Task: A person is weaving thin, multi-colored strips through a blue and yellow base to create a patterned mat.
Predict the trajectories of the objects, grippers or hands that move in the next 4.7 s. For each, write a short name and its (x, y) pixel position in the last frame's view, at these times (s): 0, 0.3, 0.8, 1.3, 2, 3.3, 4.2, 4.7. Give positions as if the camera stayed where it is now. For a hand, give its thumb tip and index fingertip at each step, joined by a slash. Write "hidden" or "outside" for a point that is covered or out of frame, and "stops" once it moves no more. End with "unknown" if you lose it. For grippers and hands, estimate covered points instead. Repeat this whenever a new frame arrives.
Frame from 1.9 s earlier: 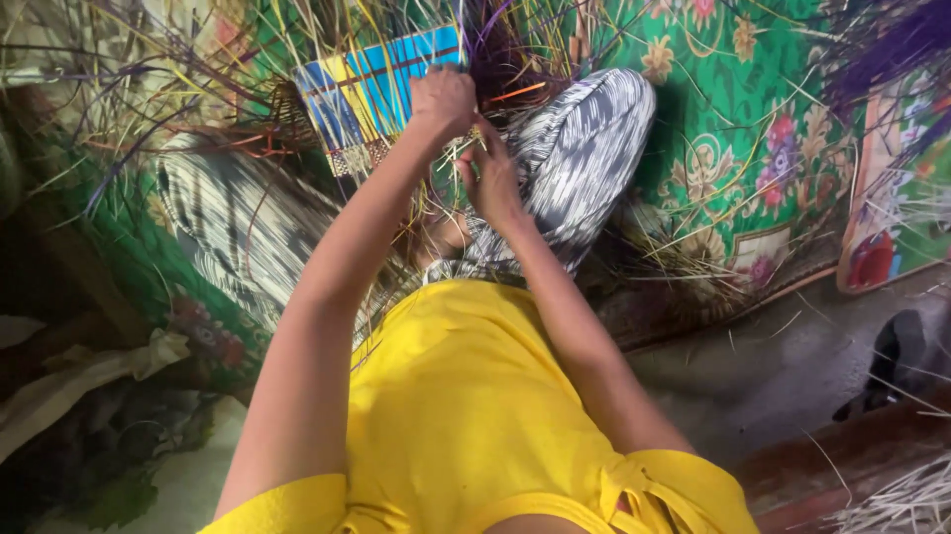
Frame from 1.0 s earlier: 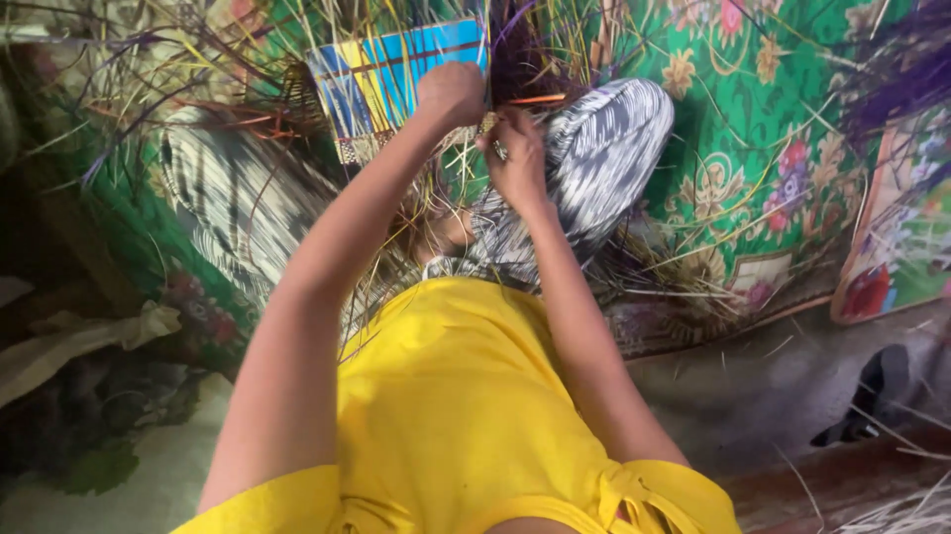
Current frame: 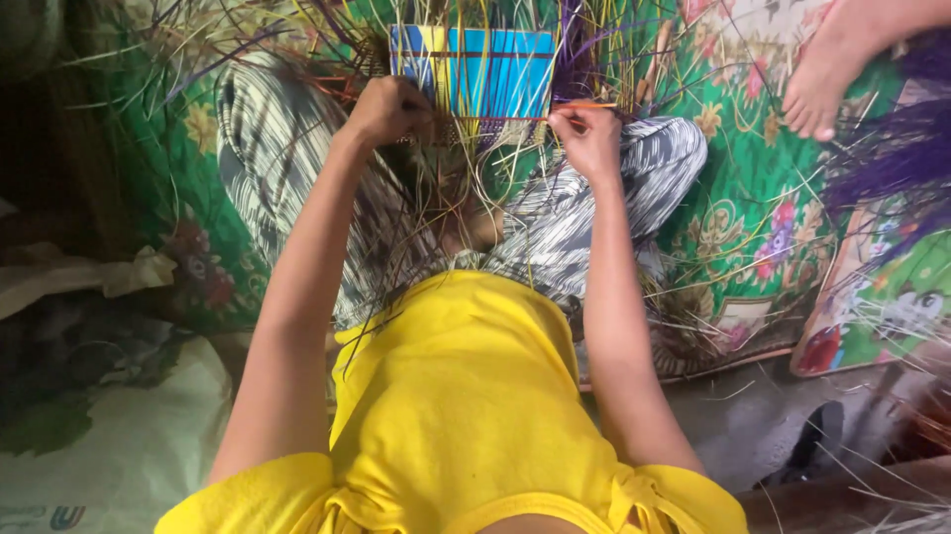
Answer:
right hand: (553, 122)/(556, 114) (624, 118)/(643, 82) (462, 108)/(461, 107) (479, 112)/(476, 113) (483, 115)/(480, 113) (477, 119)/(479, 117) (490, 126)/(481, 126) (540, 134)/(530, 126)

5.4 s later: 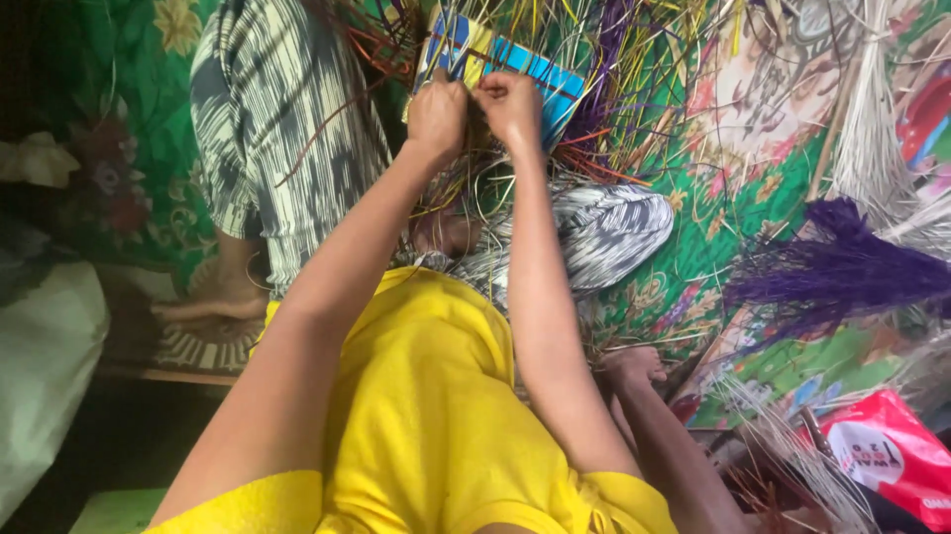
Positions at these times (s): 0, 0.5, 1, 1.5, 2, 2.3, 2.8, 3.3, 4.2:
right hand: (477, 97)/(476, 90) (469, 81)/(475, 66) (487, 97)/(486, 98) (479, 67)/(487, 76) (512, 67)/(522, 51) (498, 75)/(492, 65) (521, 73)/(523, 67) (485, 60)/(491, 68) (551, 141)/(542, 138)

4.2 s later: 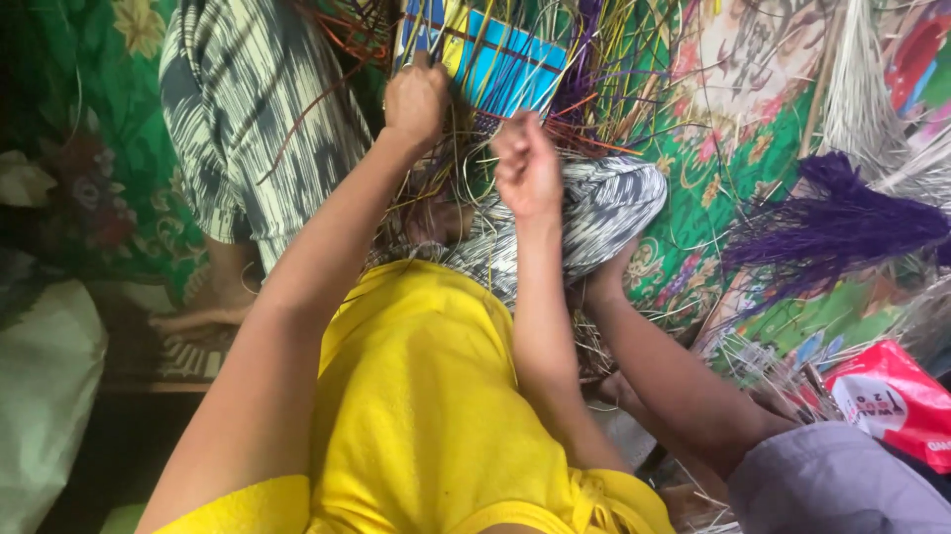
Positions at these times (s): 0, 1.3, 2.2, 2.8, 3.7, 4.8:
right hand: (533, 118)/(524, 115) (431, 155)/(438, 115) (452, 125)/(455, 123) (444, 204)/(445, 204) (488, 96)/(480, 94) (482, 41)/(486, 37)

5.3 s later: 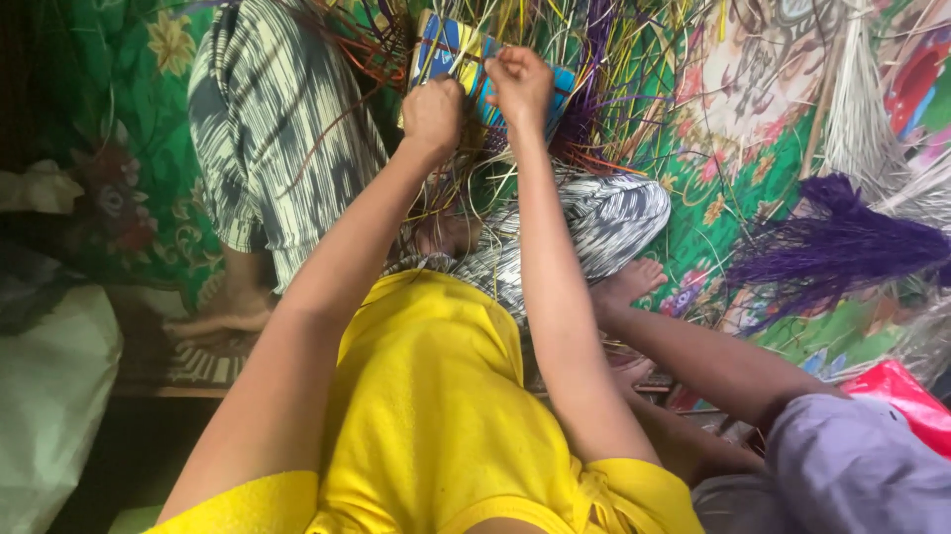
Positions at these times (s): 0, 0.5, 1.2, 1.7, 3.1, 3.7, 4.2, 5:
left hand: (445, 98)/(446, 102) (445, 99)/(445, 100) (457, 105)/(446, 104) (457, 114)/(447, 109) (454, 101)/(452, 103) (454, 104)/(454, 103) (463, 103)/(463, 109) (452, 101)/(453, 107)
right hand: (492, 65)/(495, 59) (479, 149)/(474, 135) (452, 197)/(436, 184) (493, 160)/(483, 139) (523, 67)/(530, 29) (477, 93)/(472, 82) (478, 78)/(489, 67) (478, 76)/(486, 58)

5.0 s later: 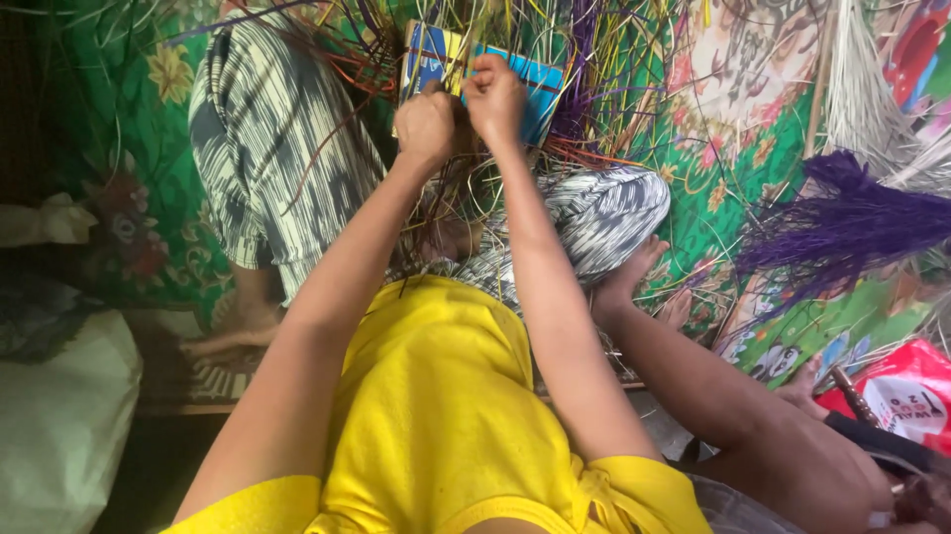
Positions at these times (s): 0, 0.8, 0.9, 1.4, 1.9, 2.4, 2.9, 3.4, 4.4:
blue and yellow base with woven strips: (481, 85) (480, 87) (479, 90) (478, 90) (486, 94) (490, 91) (491, 102) stops
left hand: (444, 111)/(446, 116) (445, 115)/(439, 116) (453, 124)/(440, 118) (461, 122)/(451, 119) (465, 126)/(476, 120) (474, 124)/(481, 127) (476, 139)/(475, 136) (465, 126)/(466, 125) (466, 140)/(465, 129)
right hand: (467, 83)/(473, 65) (475, 149)/(475, 140) (465, 175)/(461, 158) (477, 150)/(477, 141) (475, 169)/(472, 159) (477, 145)/(467, 152) (561, 76)/(562, 66) (475, 82)/(483, 78) (515, 115)/(550, 89)

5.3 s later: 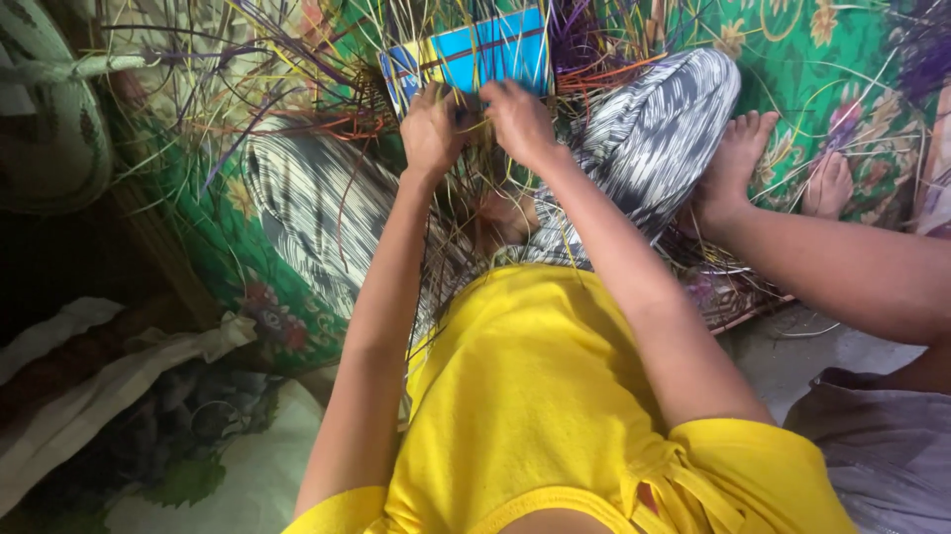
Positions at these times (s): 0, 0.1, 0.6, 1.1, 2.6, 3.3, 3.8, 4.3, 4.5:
left hand: (468, 122)/(463, 101) (476, 119)/(460, 112) (451, 109)/(454, 101) (460, 114)/(455, 102) (458, 120)/(447, 111) (456, 117)/(450, 102) (443, 106)/(444, 107) (455, 116)/(448, 109) (448, 109)/(446, 107)
right hand: (496, 109)/(486, 98) (507, 108)/(495, 95) (471, 111)/(459, 106) (475, 155)/(467, 153) (526, 128)/(548, 98) (486, 135)/(474, 121) (477, 145)/(465, 130) (493, 142)/(489, 133) (509, 146)/(496, 140)

